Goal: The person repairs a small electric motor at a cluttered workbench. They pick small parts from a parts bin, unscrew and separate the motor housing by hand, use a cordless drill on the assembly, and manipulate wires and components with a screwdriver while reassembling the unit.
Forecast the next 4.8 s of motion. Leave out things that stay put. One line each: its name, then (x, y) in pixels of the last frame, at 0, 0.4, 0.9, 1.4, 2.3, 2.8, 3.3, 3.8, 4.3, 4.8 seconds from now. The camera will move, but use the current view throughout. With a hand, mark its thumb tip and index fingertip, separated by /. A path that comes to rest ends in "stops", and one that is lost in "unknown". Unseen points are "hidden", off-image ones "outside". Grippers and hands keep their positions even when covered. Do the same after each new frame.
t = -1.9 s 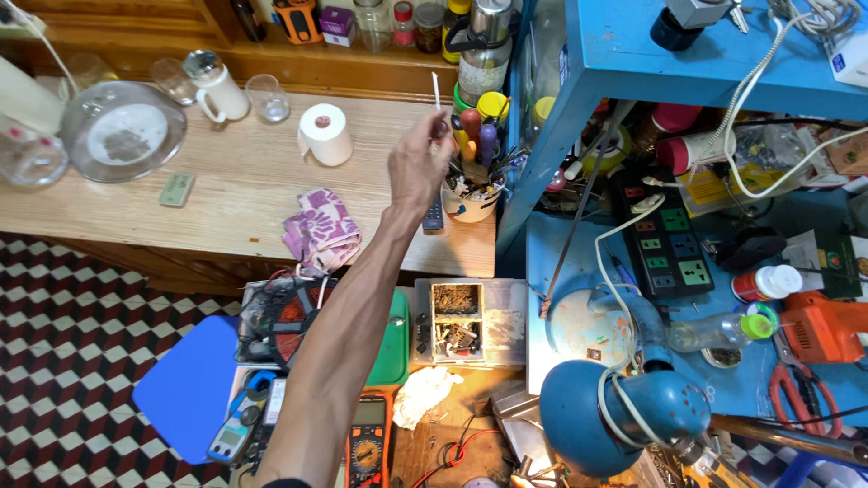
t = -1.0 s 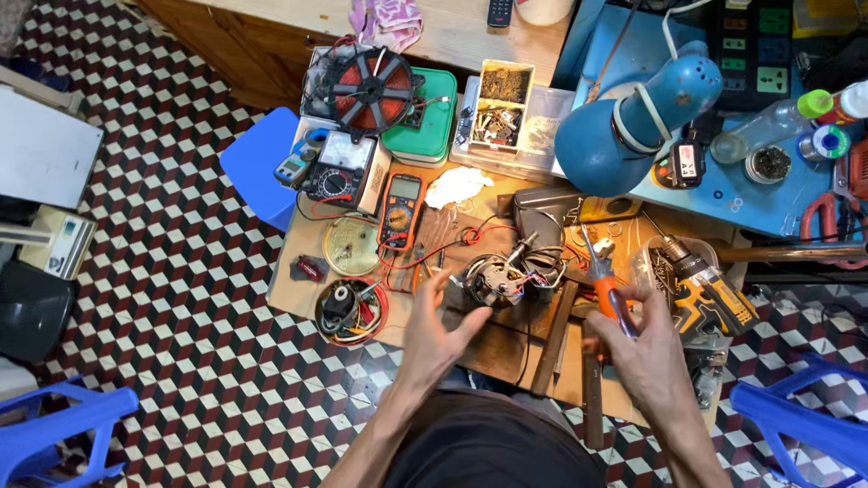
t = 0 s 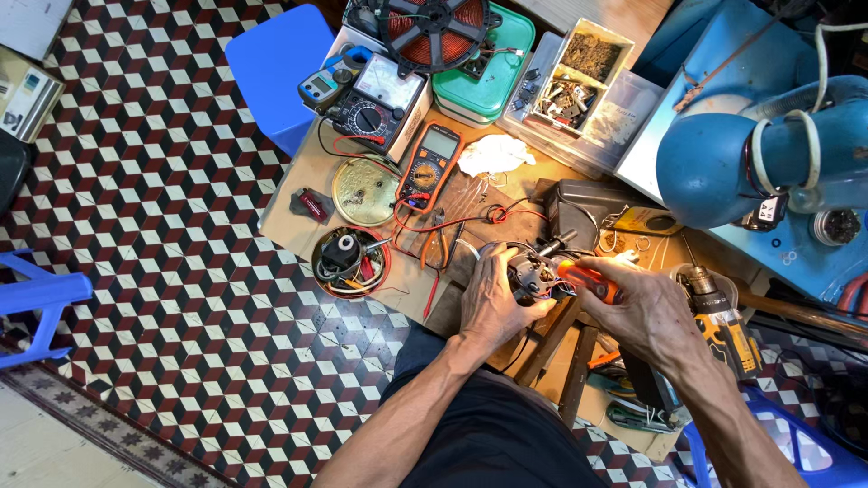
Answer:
orange-handled screwdriver with crossbar: (586, 281) (587, 282) (585, 282) (580, 258) (585, 271) (599, 284) (619, 297) (633, 310) (610, 274) (616, 320)
small electric motor: (532, 277) (532, 277) (533, 277) (537, 274) (540, 278) (545, 282) (550, 292) (554, 299) (550, 285) (529, 273)
left hand: (548, 304)/(513, 248) (549, 304)/(514, 247) (548, 304)/(512, 248) (557, 302)/(515, 244) (566, 301)/(517, 248) (571, 302)/(519, 253) (580, 314)/(528, 263) (585, 323)/(531, 269) (577, 304)/(525, 253) (547, 317)/(503, 234)
right hand: (575, 296)/(579, 262) (580, 300)/(585, 264) (578, 301)/(574, 268) (607, 288)/(567, 251) (601, 296)/(568, 251) (595, 296)/(587, 264) (599, 314)/(610, 280) (609, 321)/(633, 305) (584, 284)/(601, 274) (610, 339)/(617, 302)

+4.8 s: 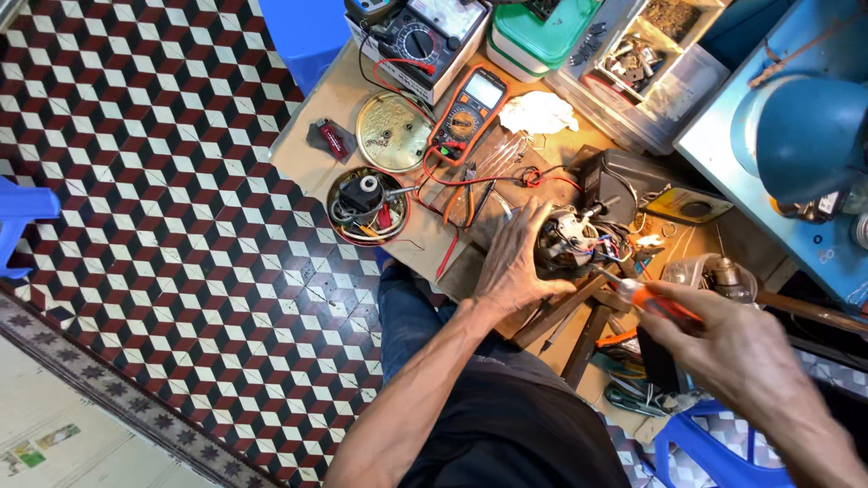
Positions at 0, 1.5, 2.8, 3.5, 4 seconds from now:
orange-handled screwdriver with crossbar: (654, 301) (602, 285) (611, 323) (628, 333) (603, 308)
small electric motor: (566, 244) (571, 245) (579, 257) (552, 255) (539, 253)
left hand: (575, 292)/(546, 199) (576, 269)/(567, 208) (577, 276)/(571, 225) (539, 295)/(534, 225) (557, 229)/(543, 224)
right hand: (647, 319)/(655, 284) (624, 314)/(591, 272) (599, 337)/(613, 320) (617, 345)/(629, 327) (599, 310)/(599, 307)

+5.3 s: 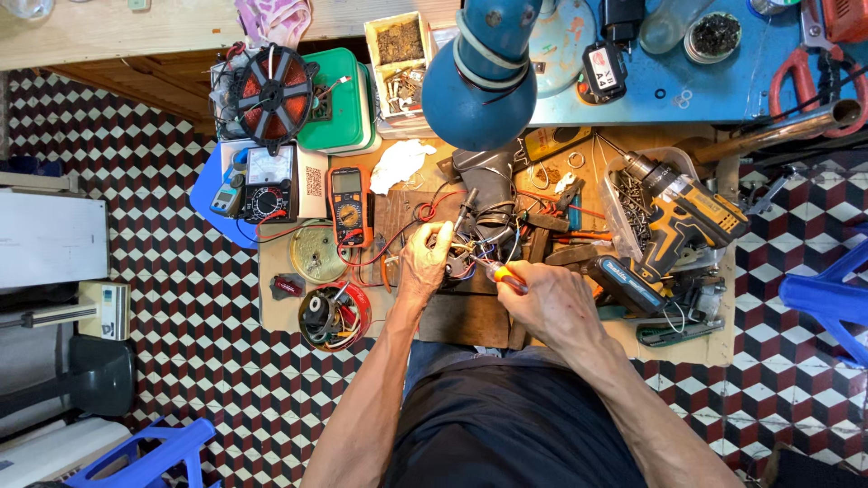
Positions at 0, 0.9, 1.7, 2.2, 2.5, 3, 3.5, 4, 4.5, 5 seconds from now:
orange-handled screwdriver with crossbar: (506, 275) (497, 270) (498, 253) (508, 262) (513, 268) (525, 271) (508, 250) (464, 258) (463, 258) (453, 252)
small electric motor: (458, 258) (463, 253) (463, 244) (461, 244) (464, 248) (468, 250) (454, 245) (445, 235) stops
left hand: (448, 229)/(445, 230) (451, 226)/(448, 227) (468, 224)/(462, 229) (471, 229)/(465, 235) (474, 234)/(468, 237) (477, 237)/(473, 240) (421, 235)/(420, 213) (479, 267)/(421, 216) (477, 260)/(422, 211) (477, 256)/(422, 210)
right hand: (503, 280)/(514, 285) (498, 280)/(509, 276) (529, 280)/(513, 253) (539, 277)/(531, 263) (521, 279)/(537, 276) (520, 284)/(544, 276) (509, 263)/(531, 249) (455, 277)/(458, 239) (454, 275)/(454, 238) (464, 267)/(434, 243)

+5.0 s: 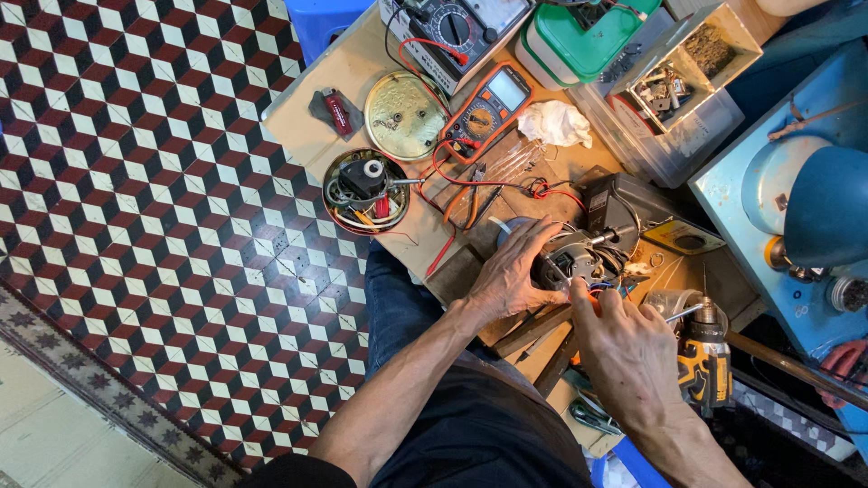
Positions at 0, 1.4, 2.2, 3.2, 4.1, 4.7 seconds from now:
orange-handled screwdriver with crossbar: (586, 298) (579, 326) (583, 340) (664, 348) (647, 303) (647, 303)
small electric motor: (568, 262) (582, 304) (585, 310) (564, 291) (552, 283) (556, 278)
left hand: (569, 301)/(558, 223) (559, 334)/(608, 274) (561, 351)/(605, 278) (534, 328)/(582, 248) (490, 246)/(484, 260) (508, 291)/(555, 240)
right hand: (582, 317)/(576, 275) (572, 351)/(593, 334) (561, 353)/(582, 353) (647, 342)/(643, 350) (530, 307)/(580, 270) (531, 299)/(591, 266)

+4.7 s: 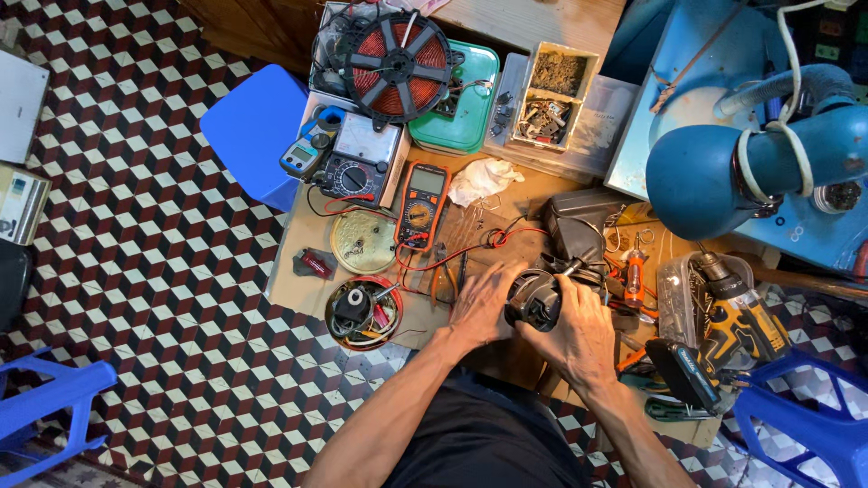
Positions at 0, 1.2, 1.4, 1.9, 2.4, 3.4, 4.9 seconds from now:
small electric motor: (537, 298) (596, 291) (593, 291) (589, 296) (582, 300) (509, 317) (514, 312)
left hand: (509, 325)/(522, 264) (532, 242)/(533, 244) (532, 241)/(522, 249) (523, 246)/(514, 253) (518, 246)/(511, 254) (468, 250)/(474, 253) (453, 234)/(466, 250)
right hand: (524, 328)/(560, 274) (600, 324)/(622, 277) (593, 327)/(618, 279) (586, 330)/(616, 283) (575, 335)/(611, 284) (494, 339)/(543, 304) (498, 339)/(545, 308)

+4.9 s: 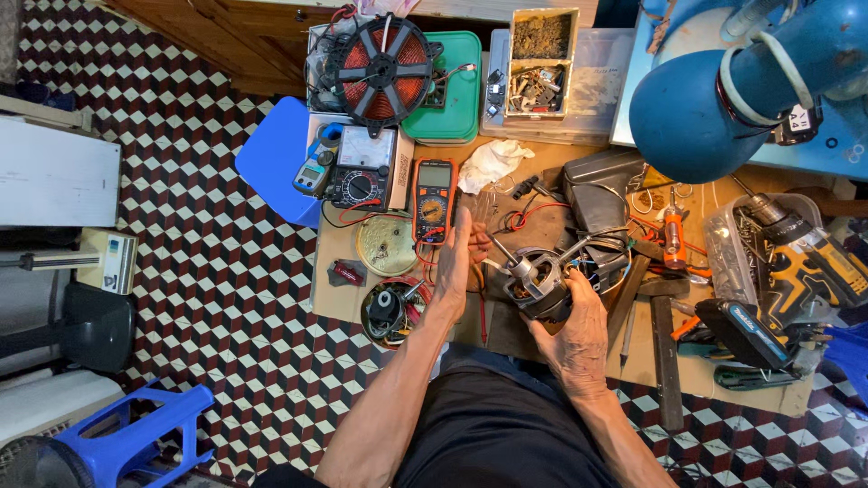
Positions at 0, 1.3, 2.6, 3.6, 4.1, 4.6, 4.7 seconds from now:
black component with bundle of coloured wires: (605, 263) (605, 263) (592, 271) (595, 269) (595, 271) (598, 289) (598, 289)
left hand: (464, 217)/(485, 232) (553, 316)/(518, 264) (542, 309)/(503, 272) (546, 311)/(516, 246) (467, 251)/(477, 245) (526, 206)/(517, 183) (527, 209)/(517, 187)
right hand: (529, 317)/(571, 277) (637, 315)/(642, 307) (616, 261)/(606, 262) (633, 259)/(616, 260) (632, 272)/(628, 270) (630, 346)/(627, 342) (633, 359)/(631, 355)

